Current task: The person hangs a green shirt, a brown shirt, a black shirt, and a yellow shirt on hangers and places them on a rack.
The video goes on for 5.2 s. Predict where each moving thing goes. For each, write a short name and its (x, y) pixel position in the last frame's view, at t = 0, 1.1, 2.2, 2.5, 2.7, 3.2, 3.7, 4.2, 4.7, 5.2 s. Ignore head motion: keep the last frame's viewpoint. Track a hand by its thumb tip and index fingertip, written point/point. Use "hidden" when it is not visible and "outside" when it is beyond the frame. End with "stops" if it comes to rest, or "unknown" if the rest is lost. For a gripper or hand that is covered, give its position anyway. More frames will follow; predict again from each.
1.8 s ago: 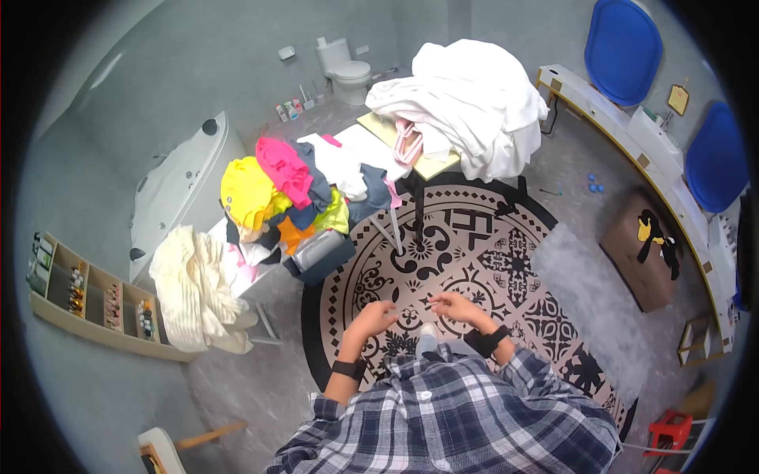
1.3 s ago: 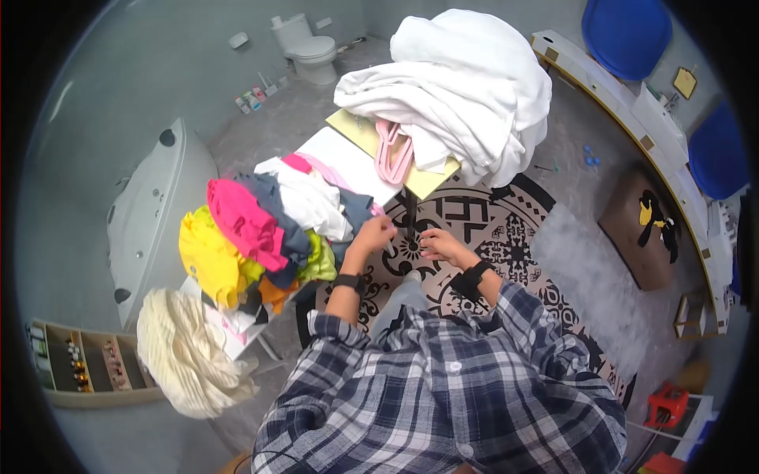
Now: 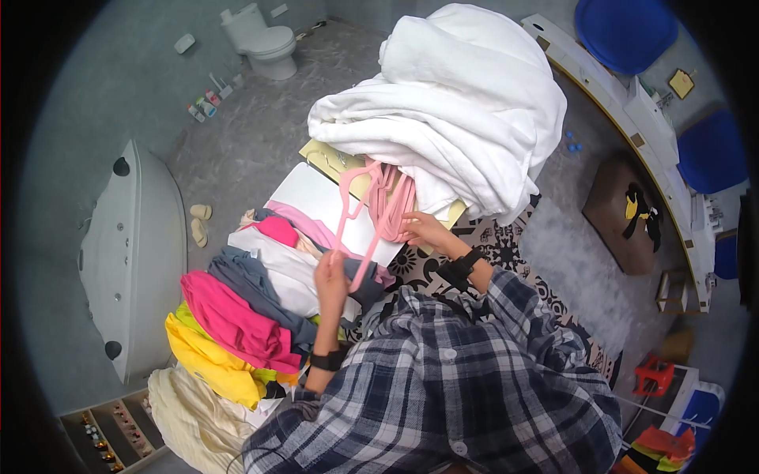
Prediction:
pink plastic hanger: (361, 213) (624, 245) (674, 224) (684, 223) (688, 225) (687, 238) (681, 247) (698, 249) (730, 252) (740, 257)
black T-shirt with pink lettering: (653, 225) (653, 225) (653, 225) (653, 225) (653, 225) (653, 225) (655, 229) (680, 237) (706, 250) (713, 262)
left hand: (338, 255)/(346, 258) (591, 222)/(588, 204) (653, 195)/(649, 195) (661, 198)/(658, 196) (666, 201)/(663, 200) (677, 217)/(676, 216) (669, 222)/(668, 222) (699, 224)/(699, 224) (723, 233)/(725, 234) (724, 236)/(725, 237)
right hand: (404, 226)/(400, 220) (630, 267)/(624, 275) (676, 235)/(673, 240) (686, 233)/(684, 238) (690, 235)/(688, 240) (689, 243)/(687, 245) (682, 247)/(680, 248) (696, 242)/(695, 248) (723, 249)/(725, 250) (734, 252)/(735, 254)

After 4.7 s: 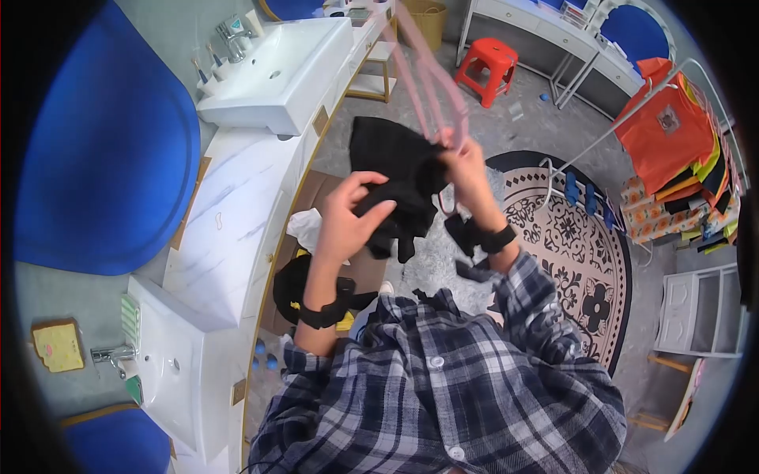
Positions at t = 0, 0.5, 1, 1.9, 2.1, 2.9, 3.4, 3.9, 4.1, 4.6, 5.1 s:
pink plastic hanger: (434, 92) (528, 67) (561, 96) (495, 86) (514, 91) (505, 205) (527, 208) (495, 205) (528, 210) (580, 154) (541, 127)
black T-shirt with pink lettering: (397, 178) (459, 184) (430, 199) (475, 189) (472, 186) (400, 162) (423, 191) (462, 221) (473, 203) (461, 155) (477, 166)
left hand: (392, 204)/(384, 179) (419, 212)/(412, 186) (455, 101)/(463, 124) (448, 121)/(447, 112) (439, 108)/(448, 94) (420, 97)/(423, 85) (420, 108)/(425, 94) (496, 170)/(506, 153) (513, 164)/(521, 141) (520, 106)/(508, 98) (454, 97)/(443, 89)
right hand: (435, 157)/(437, 144) (497, 122)/(503, 108) (533, 146)/(548, 136) (510, 149)/(527, 153) (521, 165)/(534, 168) (535, 241)/(524, 245) (558, 245)/(547, 248) (503, 221)/(502, 221) (531, 223)/(522, 225) (527, 202)/(531, 193) (590, 201)/(597, 197)

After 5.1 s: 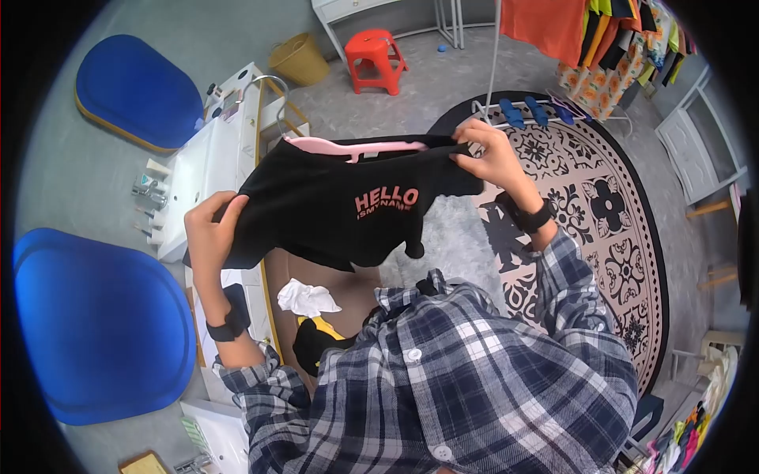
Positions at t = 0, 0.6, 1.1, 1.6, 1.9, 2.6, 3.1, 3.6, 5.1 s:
pink plastic hanger: (332, 148) (494, 113) (530, 61) (562, 48) (582, 46) (677, 77) (684, 71) (682, 63) hidden
black T-shirt with pink lettering: (344, 201) (487, 155) (536, 104) (550, 65) (574, 59) (664, 88) (680, 87) (680, 77) hidden
left hand: (241, 199)/(235, 198) (413, 129)/(406, 128) (470, 74)/(462, 70) (522, 48)/(518, 46) (547, 34)/(544, 33) (590, 38)/(589, 36) (661, 51)/(660, 51) (663, 43)/(662, 43) unknown
right hand: (459, 158)/(464, 147) (561, 143)/(562, 133) (594, 110)/(599, 105) (585, 77)/(585, 69) (619, 73)/(620, 62) (704, 110)/(705, 112) (706, 104)/(707, 105) (718, 126)/(719, 128) unknown

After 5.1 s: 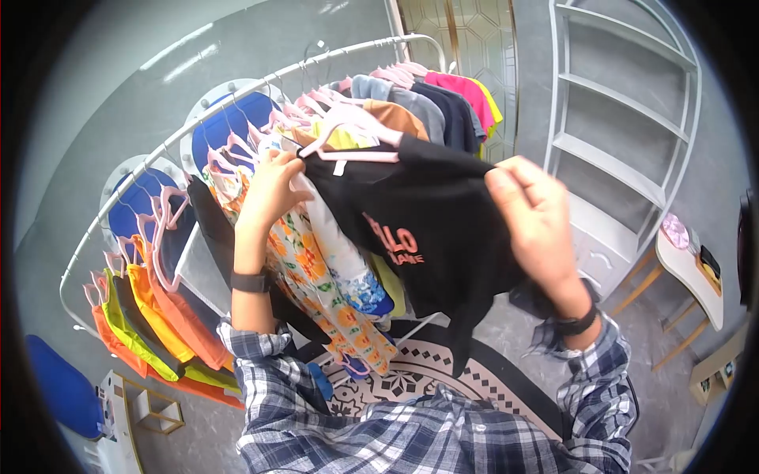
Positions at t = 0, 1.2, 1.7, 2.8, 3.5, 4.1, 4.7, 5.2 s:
black T-shirt with pink lettering: (421, 225) (363, 282) (363, 282) hidden hidden hidden hidden hidden
left hand: (304, 197)/(301, 172) (341, 307)/(333, 292) outside unknown
right hand: (492, 175)/(491, 186) (353, 244)/(344, 201) outside unknown

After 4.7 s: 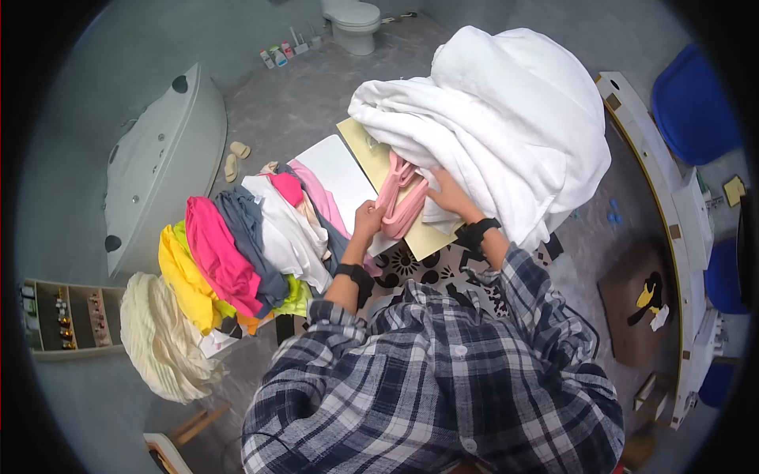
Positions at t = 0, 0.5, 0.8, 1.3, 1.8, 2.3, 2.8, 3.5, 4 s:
pink plastic hanger: (395, 193) (343, 179) (399, 204) (417, 203) (593, 135) (611, 105) (636, 121) (634, 115) (635, 111)
black long-sleeved shirt: (651, 294) (651, 294) (651, 294) (651, 294) (651, 294) (651, 294) (651, 294) (594, 93) (603, 90)
left hand: (386, 204)/(382, 210) (284, 212)/(288, 217) (265, 173)/(273, 183) (318, 184)/(325, 196) (551, 84)/(550, 93) (584, 73)/(583, 75) (598, 102)/(595, 103) (598, 101)/(594, 95) (608, 97)/(607, 96)
right hand: (423, 189)/(428, 168) (428, 159)/(438, 144) (461, 192)/(454, 169) (469, 154)/(455, 148) (613, 138)/(608, 139) (627, 124)/(626, 130) (640, 129)/(640, 131) (638, 117)/(636, 118) (634, 108)/(635, 111)

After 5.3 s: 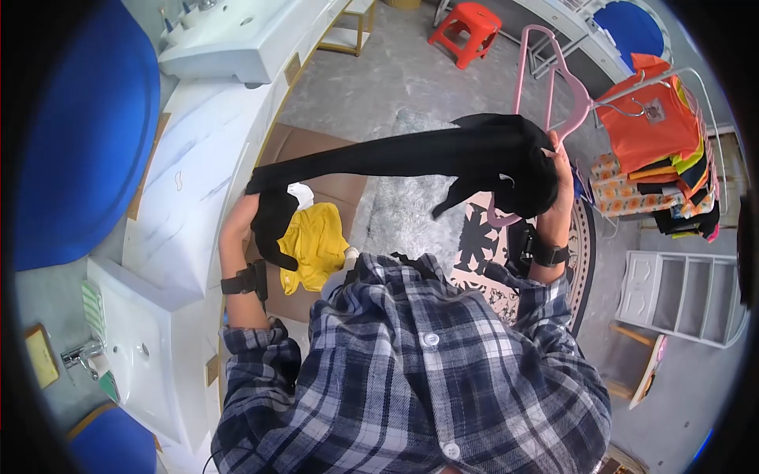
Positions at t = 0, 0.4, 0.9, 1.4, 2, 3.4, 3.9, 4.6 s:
pink plastic hanger: (548, 107) (590, 128) (591, 126) (637, 188) (653, 239) (703, 225) (708, 262) (670, 351)
black long-sleeved shirt: (457, 156) (469, 172) (510, 173) (541, 202) (569, 207) (625, 271) (636, 302) (615, 268)
left hand: (268, 182)/(275, 177) (305, 140)/(306, 125) (486, 145)/(502, 165) (585, 188)/(582, 199) (602, 192)/(603, 194) (637, 207)/(637, 208) (649, 253)/(656, 254) (664, 236)/(665, 239)
right hand: (550, 150)/(554, 141) (581, 172)/(585, 149) (586, 176)/(588, 151) (617, 216)/(622, 201) (649, 240)/(652, 237) (694, 241)/(697, 240) (699, 273)/(702, 273) (657, 353)/(654, 358)

